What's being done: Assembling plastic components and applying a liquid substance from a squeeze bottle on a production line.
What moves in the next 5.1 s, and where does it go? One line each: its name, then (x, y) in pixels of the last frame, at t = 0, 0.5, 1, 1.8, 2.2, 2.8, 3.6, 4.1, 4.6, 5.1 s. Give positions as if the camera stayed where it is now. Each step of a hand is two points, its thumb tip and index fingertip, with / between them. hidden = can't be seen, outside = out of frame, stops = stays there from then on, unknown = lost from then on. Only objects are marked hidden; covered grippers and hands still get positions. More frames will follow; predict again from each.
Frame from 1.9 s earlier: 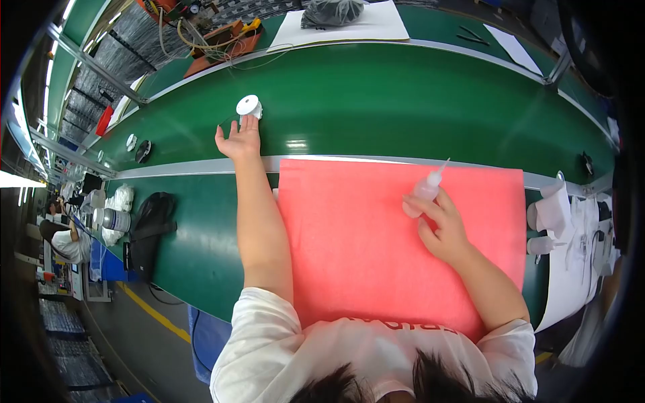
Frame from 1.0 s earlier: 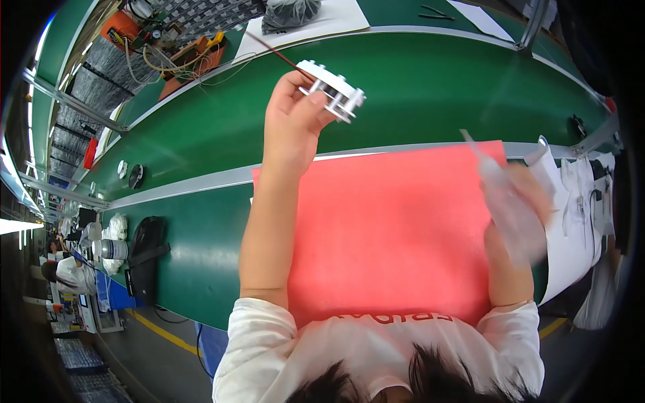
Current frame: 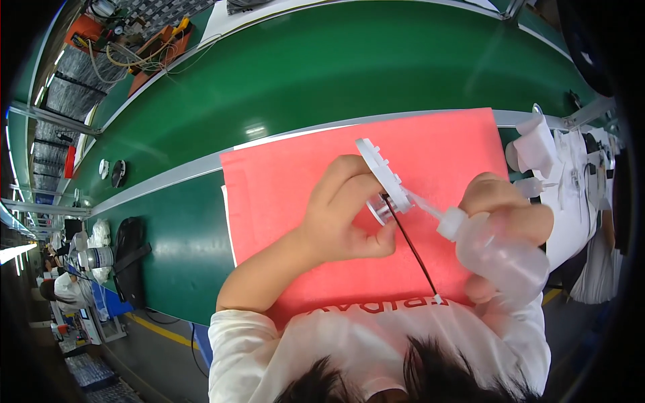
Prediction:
translucent squeeze bottle: (496, 254) (513, 120) (488, 243) (481, 253) (476, 258) (468, 266) (465, 275) (455, 270) (452, 270) (449, 272)
white plastic gear assembly with wire: (383, 181) (365, 159) (380, 171) (393, 184) (389, 183) (383, 178) (369, 181) (368, 184) (356, 180) (341, 181)
left hand: (383, 215)/(391, 183) (368, 188)/(371, 158) (380, 204)/(386, 172) (389, 222)/(399, 189) (387, 218)/(397, 183) (379, 207)/(375, 164) (330, 153)/(368, 160) (330, 152)/(384, 170) (324, 158)/(377, 172) (312, 155)/(360, 164)
right hand: (441, 293)/(484, 227) (512, 133)/(483, 75) (442, 275)/(483, 211) (431, 268)/(466, 232) (431, 268)/(465, 236) (426, 262)/(463, 250) (425, 279)/(465, 274) (429, 263)/(446, 266) (421, 264)/(440, 267) (415, 272)/(440, 263)

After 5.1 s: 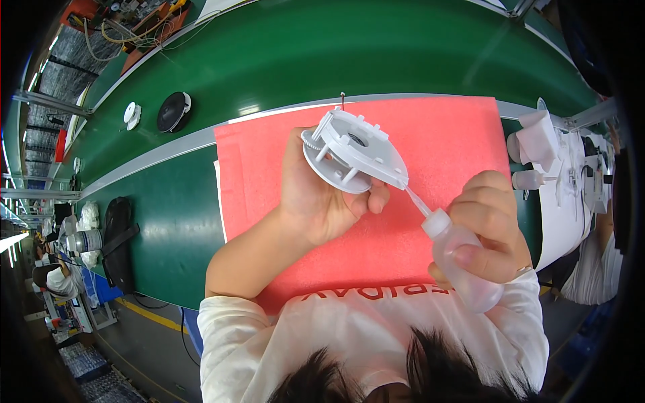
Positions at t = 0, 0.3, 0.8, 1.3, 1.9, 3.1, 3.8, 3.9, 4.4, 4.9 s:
translucent squeeze bottle: (464, 262) (446, 134) (414, 130) (411, 126) (399, 131) (380, 137) (330, 249) (320, 246) (298, 238) (278, 248)
white plastic gear assembly with wire: (353, 151) (312, 73) (292, 59) (323, 62) stops
white plastic gear assembly with wire: (132, 115) (132, 115) (132, 115) (132, 115) (136, 83) (224, 76) (318, 161) (317, 162) (315, 166) (308, 166)
left hand: (315, 125)/(371, 137) (300, 67)/(314, 70) (317, 50)/(299, 24) (127, 101)/(135, 107) (135, 105)/(152, 104) (185, 76)/(211, 66) (283, 189)/(280, 163) (280, 193)/(275, 166) (270, 198)/(265, 172) (256, 193)/(250, 169)
right hand: (425, 261)/(458, 252) (446, 131)/(423, 123) (418, 122)/(399, 124) (416, 116)/(396, 119) (398, 126)/(384, 125) (375, 137)/(367, 119) (295, 253)/(303, 223) (289, 249)/(293, 221) (274, 237)/(271, 212) (263, 245)/(251, 224)

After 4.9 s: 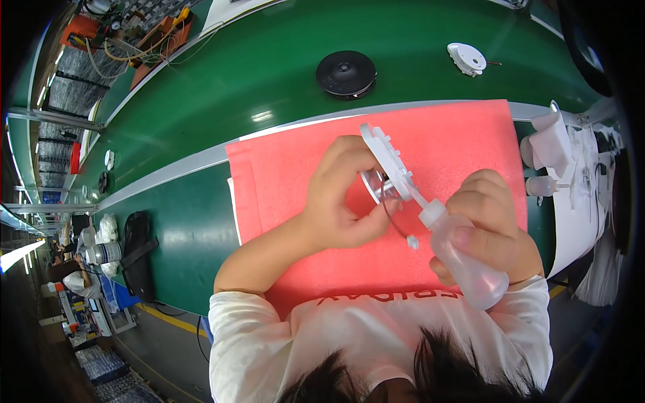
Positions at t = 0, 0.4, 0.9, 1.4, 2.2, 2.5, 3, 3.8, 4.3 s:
translucent squeeze bottle: (467, 258) (453, 261) (432, 268) (423, 274) (416, 274) (415, 274) (449, 261) (445, 257) (448, 256)
white plastic gear assembly with wire: (386, 166) (374, 167) (358, 172) (342, 176) (319, 171) (309, 171) (305, 163) (343, 162) (333, 157)
left hand: (380, 197)/(389, 166) (375, 188)/(370, 155) (332, 154)/(357, 148) (304, 143)/(344, 150) (287, 135)/(343, 138) (281, 138)/(334, 137) (275, 141)/(325, 125) (307, 139)/(361, 133) (296, 137)/(355, 126)
right hand: (420, 260)/(449, 235) (411, 265)/(435, 242) (399, 269)/(429, 258) (389, 270)/(417, 266) (394, 260)/(411, 272) (393, 259)/(409, 269) (412, 296)/(454, 250) (403, 269)/(430, 245) (410, 260)/(438, 245)

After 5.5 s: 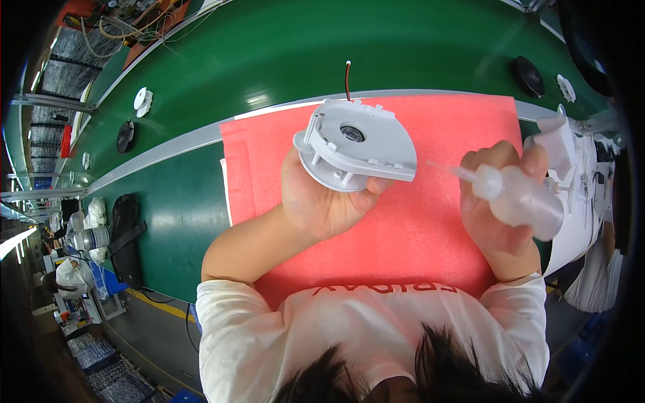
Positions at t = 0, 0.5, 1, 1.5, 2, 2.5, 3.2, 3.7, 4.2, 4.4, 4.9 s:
translucent squeeze bottle: (520, 200) (514, 145) (456, 146) (430, 135) (423, 140) (423, 140) (483, 192) (479, 269) (479, 267) (481, 267) (475, 278)
white plastic gear assembly with wire: (355, 144) (357, 140) (343, 99) (253, 67) (548, 72) stops
white plastic gear assembly with wire: (143, 101) (143, 101) (143, 101) (143, 101) (162, 93) (177, 64) (304, 180) (383, 169) (394, 171) stops
left hand: (305, 119)/(370, 110) (305, 119)/(373, 107) (296, 80)/(333, 71) (275, 75)/(244, 55) (161, 85)/(165, 86) (162, 75)/(179, 64) (305, 143)/(329, 131) (392, 229)/(389, 181) (405, 228)/(400, 186) (407, 226)/(403, 185) (400, 229)/(396, 177)
right hand: (512, 263)/(521, 166) (547, 160)/(494, 102) (435, 150)/(457, 108) (404, 147)/(419, 109) (397, 151)/(412, 112) (401, 150)/(414, 112) (461, 225)/(489, 133) (436, 300)/(482, 249) (436, 273)/(480, 250) (439, 273)/(482, 253) (440, 269)/(479, 267)

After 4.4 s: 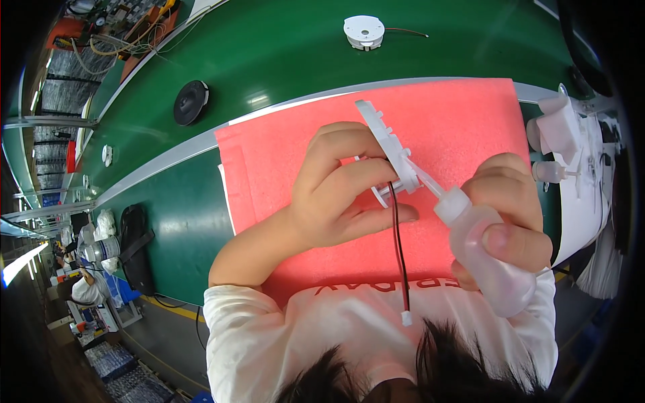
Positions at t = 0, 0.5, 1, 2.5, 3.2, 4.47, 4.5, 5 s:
translucent squeeze bottle: (487, 254) (481, 266) (479, 267) (509, 260) (527, 258) (478, 89) stops
white plastic gear assembly with wire: (387, 153) (385, 151) (385, 147) (432, 140) (436, 129) (319, 40) stops
left hand: (409, 214)/(399, 171) (401, 217)/(392, 162) (396, 198)/(369, 136) (343, 97)/(416, 109) (350, 96)/(420, 96) (271, 50)/(230, 47) stops
right hand: (444, 262)/(485, 237) (445, 258)/(484, 253) (459, 255)/(482, 262) (487, 253)/(500, 271) (500, 245)/(524, 266) (488, 76)/(457, 76) stops

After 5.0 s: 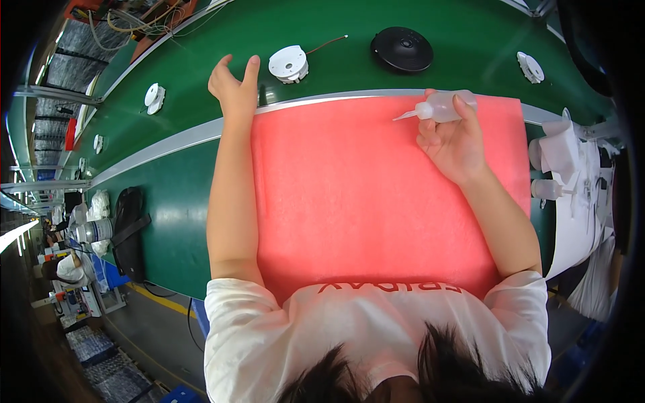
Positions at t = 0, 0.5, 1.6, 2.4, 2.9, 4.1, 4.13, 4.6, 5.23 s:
translucent squeeze bottle: (446, 107) (444, 105) (437, 106) (437, 105) (437, 106) (516, 237) (514, 241) (514, 249) (512, 256)
white plastic gear assembly with wire: (154, 98) (154, 98) (154, 98) (154, 98) (203, 69) (417, 154) (421, 155) (431, 168) (438, 166)
right hand: (458, 92)/(427, 92) (455, 91)/(425, 91) (447, 93)/(417, 93) (446, 91)/(415, 92) (445, 92)/(417, 92) (483, 278)/(528, 214) (478, 286)/(521, 219) (471, 280)/(516, 232) (470, 266)/(512, 238)

